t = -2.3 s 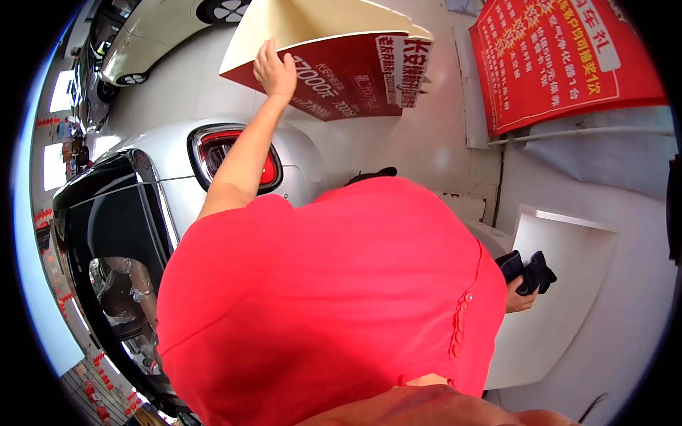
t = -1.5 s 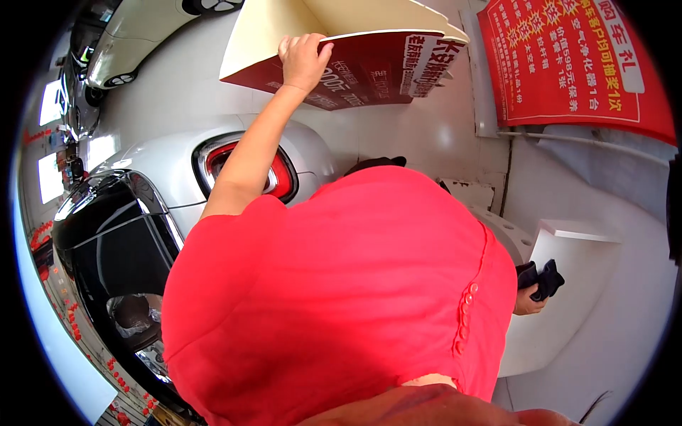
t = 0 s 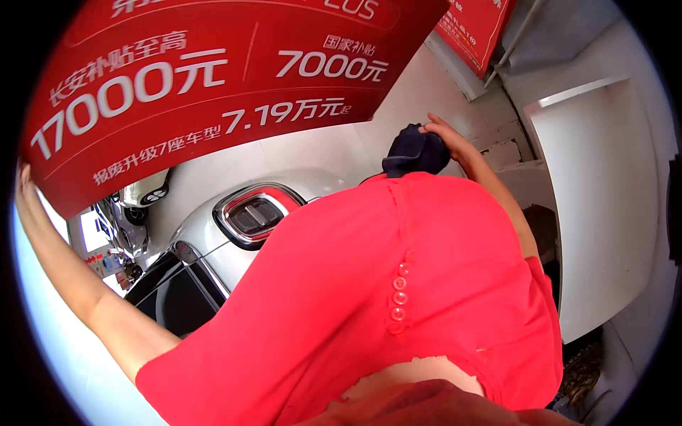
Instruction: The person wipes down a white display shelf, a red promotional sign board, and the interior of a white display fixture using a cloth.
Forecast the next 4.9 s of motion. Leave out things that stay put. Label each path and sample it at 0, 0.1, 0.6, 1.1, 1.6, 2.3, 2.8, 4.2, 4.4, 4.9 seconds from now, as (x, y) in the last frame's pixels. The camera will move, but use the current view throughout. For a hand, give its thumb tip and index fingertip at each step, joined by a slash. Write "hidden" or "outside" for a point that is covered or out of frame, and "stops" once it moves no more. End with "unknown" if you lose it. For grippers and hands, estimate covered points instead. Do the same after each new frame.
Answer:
red triangular promotional sign board: (229, 48) (225, 49) (238, 46) (266, 24) (294, 32) (284, 35) (359, 15) (440, 49) (433, 40) (459, 36)
dark navy cloth: (417, 152) (402, 143) (401, 102) (421, 92) (425, 86) (403, 124) (504, 199) (497, 186) (462, 156) (488, 142)
left hand: (53, 112)/(61, 100) (78, 103)/(85, 93) (139, 102)/(145, 92) (174, 93)/(179, 85) (192, 93)/(197, 86) (189, 52)/(194, 45) outside (307, 4)/(313, 3) (317, 11)/(325, 16) (338, 20)/(345, 19)
right hand: (423, 128)/(429, 115) (401, 118)/(410, 108) (400, 80)/(396, 72) (422, 76)/(422, 58) (426, 72)/(426, 53) (413, 104)/(433, 86) (529, 200)/(561, 210) (528, 177)/(532, 176) (488, 144)/(499, 140) (511, 139)/(515, 137)

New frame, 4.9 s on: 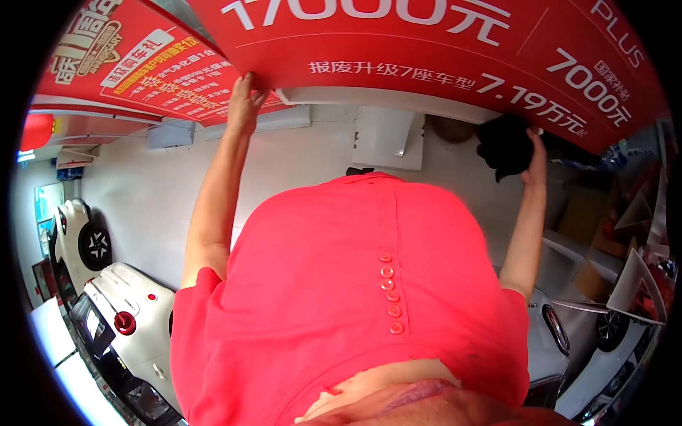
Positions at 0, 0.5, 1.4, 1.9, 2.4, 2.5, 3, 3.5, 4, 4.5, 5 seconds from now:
red triangular promotional sign board: (448, 32) (448, 37) (445, 34) (442, 35) (438, 40) (436, 40) (435, 42) (455, 20) outside outside outside
dark navy cloth: (505, 145) (568, 103) (408, 96) (431, 100) (429, 118) (424, 109) (419, 110) (482, 121) (464, 100) hidden outside
left hand: (247, 74)/(255, 70) (254, 59)/(261, 56) (254, 53)/(260, 50) (252, 54)/(258, 53) (253, 55)/(258, 55) (253, 54)/(257, 54) (253, 55)/(257, 55) (252, 55)/(255, 56) (257, 63)/(256, 58) (232, 44)/(244, 36) (233, 48)/(246, 40)
right hand: (535, 129)/(525, 124) (601, 103)/(616, 110) (420, 95)/(432, 78) (427, 97)/(432, 82) (446, 94)/(442, 86) (445, 82)/(439, 79) (439, 81)/(435, 79) (530, 121)/(522, 111) (480, 111)/(494, 88) unknown

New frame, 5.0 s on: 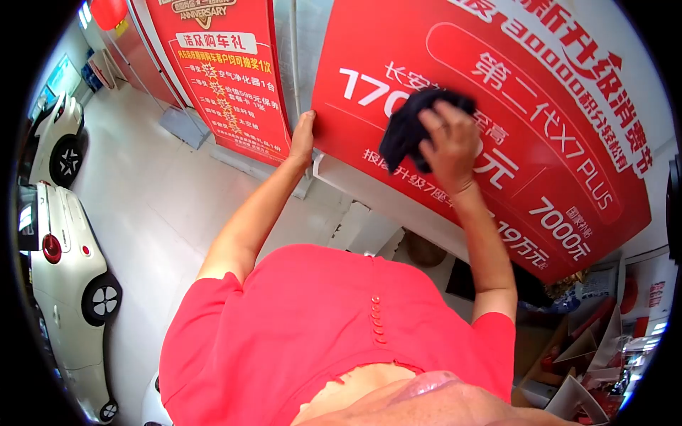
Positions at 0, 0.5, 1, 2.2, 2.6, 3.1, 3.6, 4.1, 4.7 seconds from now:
red triangular promotional sign board: (501, 122) (489, 107) (468, 101) (489, 116) (496, 111) (493, 118) (483, 121) (477, 120) (457, 108)
dark navy cloth: (419, 126) (328, 9) hidden (359, 116) (441, 12) (595, 76) (547, 87) (631, 213) (570, 265)
left hand: (310, 114)/(319, 115) (304, 113)/(319, 112) (299, 114)/(316, 113) (304, 118)/(317, 117) (307, 118)/(317, 120) (307, 118)/(316, 123) (307, 117)/(315, 121) (296, 114)/(304, 110) (311, 110)/(315, 108)
right hand: (425, 139)/(424, 112) (347, 9)/outside outside (374, 139)/(366, 134) (489, 17)/outside (616, 112)/(625, 89) (551, 112)/(550, 95) (630, 231)/(640, 223) (641, 261)/(652, 260)

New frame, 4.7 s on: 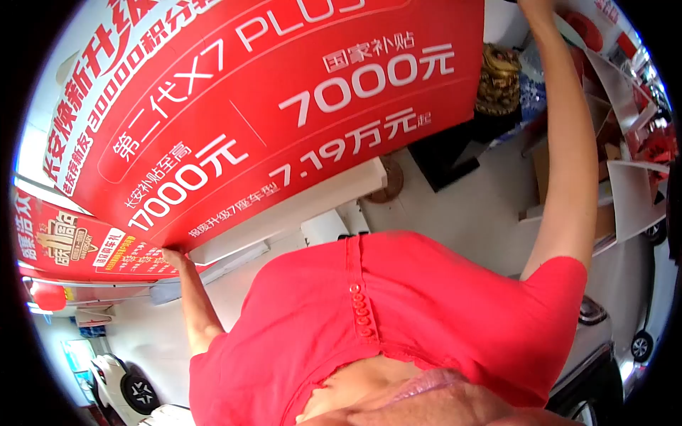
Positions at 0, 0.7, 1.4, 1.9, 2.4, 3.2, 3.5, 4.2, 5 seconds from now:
red triangular promotional sign board: (229, 106) (228, 110) (239, 118) (275, 110) (252, 95) (244, 96) (245, 100) stops
dark navy cloth: (441, 82) (442, 185) (310, 177) (357, 19) (288, 214) (247, 204) (263, 227) (233, 225) (256, 113)
right hand: outside (452, 176)/(458, 165) (325, 196)/(310, 192) (377, 35)/(392, 10) (311, 223)/(292, 216) (255, 210)/(236, 216) (272, 213)/(252, 207) (244, 238)/(229, 243) (259, 130)/(254, 111)

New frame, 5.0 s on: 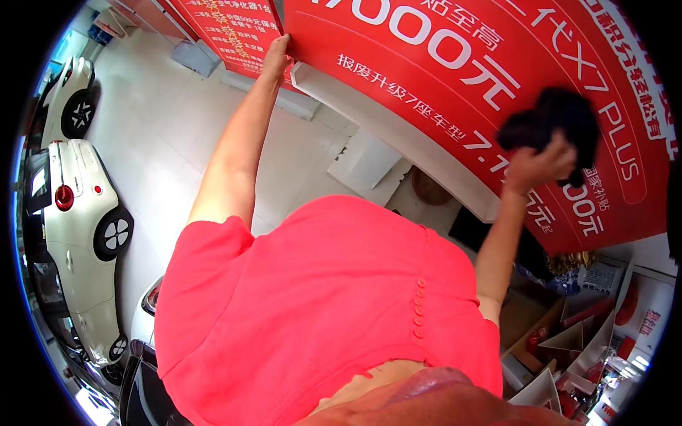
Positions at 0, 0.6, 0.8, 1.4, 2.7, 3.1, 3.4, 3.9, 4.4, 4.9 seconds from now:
red triangular promotional sign board: (511, 75) (507, 73) (507, 73) (507, 74) (505, 98) (517, 88) (520, 85) (511, 91) (503, 104) (486, 105)
dark navy cloth: (554, 128) (516, 185) (571, 183) (450, 182) (467, 146) (440, 152) (475, 102) (443, 167) (468, 175) (399, 131)
right hand: (539, 131)/(554, 125) (549, 196)/(555, 181) (587, 202)/(598, 189) (450, 195)/(454, 181) (447, 157)/(447, 138) (461, 158)/(472, 139) (498, 146)/(505, 121) (465, 184)/(473, 167) (471, 187)/(485, 170) (410, 146)/(405, 124)

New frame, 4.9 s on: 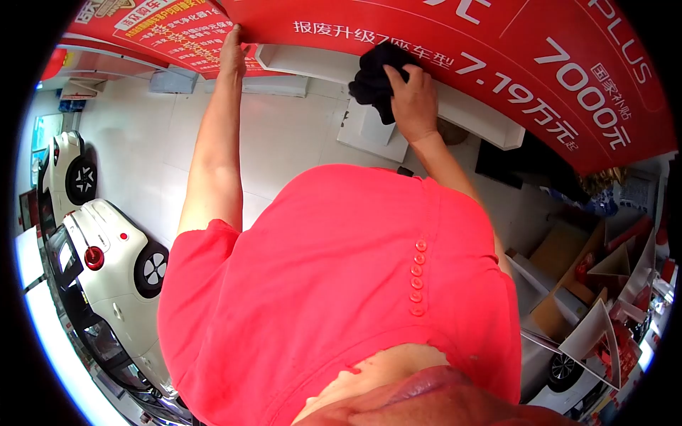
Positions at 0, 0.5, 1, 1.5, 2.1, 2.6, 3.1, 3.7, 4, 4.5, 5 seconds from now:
red triangular promotional sign board: (469, 27) (478, 36) (460, 10) (460, 10) (460, 10) (460, 10) (460, 10) (460, 10) (537, 69) (542, 52) (547, 37)
dark navy cloth: (382, 77) (492, 138) (479, 132) (485, 138) (514, 163) (517, 174) (521, 170) (494, 161) (497, 160) (507, 151) (489, 95)
left hand: (236, 26)/(242, 24) (237, 27)/(244, 25) (289, 58)/(275, 53) (411, 110)/(416, 108) (512, 175)/(501, 159) (517, 175)/(512, 174) (518, 163)/(520, 169) (491, 160)/(492, 160) (490, 151)/(493, 153) (513, 154)/(501, 141) (502, 91)/(487, 81)
right hand: (399, 89)/(386, 67) (505, 150)/(523, 133) (456, 146)/(460, 127) (479, 154)/(481, 133) (524, 188)/(523, 145) (526, 192)/(521, 160) (562, 159)/(574, 132) (583, 176)/(583, 164) (610, 179)/(613, 174) (615, 172)/(614, 154) (611, 168)/(611, 154)

